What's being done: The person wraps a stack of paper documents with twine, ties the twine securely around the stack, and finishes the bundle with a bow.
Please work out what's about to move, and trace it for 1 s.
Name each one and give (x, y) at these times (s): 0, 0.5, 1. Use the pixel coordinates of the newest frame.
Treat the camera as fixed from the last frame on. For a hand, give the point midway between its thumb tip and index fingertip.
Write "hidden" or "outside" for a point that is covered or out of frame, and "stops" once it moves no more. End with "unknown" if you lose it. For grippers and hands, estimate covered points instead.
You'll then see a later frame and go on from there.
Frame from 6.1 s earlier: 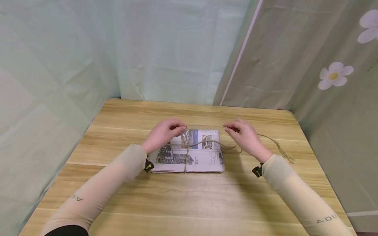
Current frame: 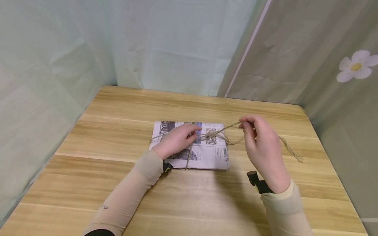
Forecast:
left hand: (193, 134) (185, 135) (194, 138)
right hand: (237, 122) (250, 116) (255, 114)

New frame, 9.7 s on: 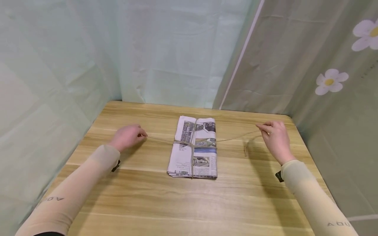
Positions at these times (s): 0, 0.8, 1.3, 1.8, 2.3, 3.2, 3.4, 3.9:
left hand: (139, 138) (141, 139) (149, 143) (160, 141) (165, 139) (176, 135) (178, 135) (185, 132)
right hand: (254, 126) (247, 144) (242, 144) (220, 150) (227, 154) (235, 122) (235, 116) (224, 109)

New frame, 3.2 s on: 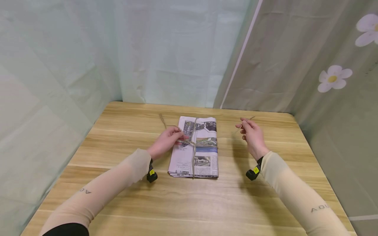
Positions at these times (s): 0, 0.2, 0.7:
left hand: (176, 135) (178, 134) (185, 131)
right hand: (236, 121) (236, 115) (225, 108)

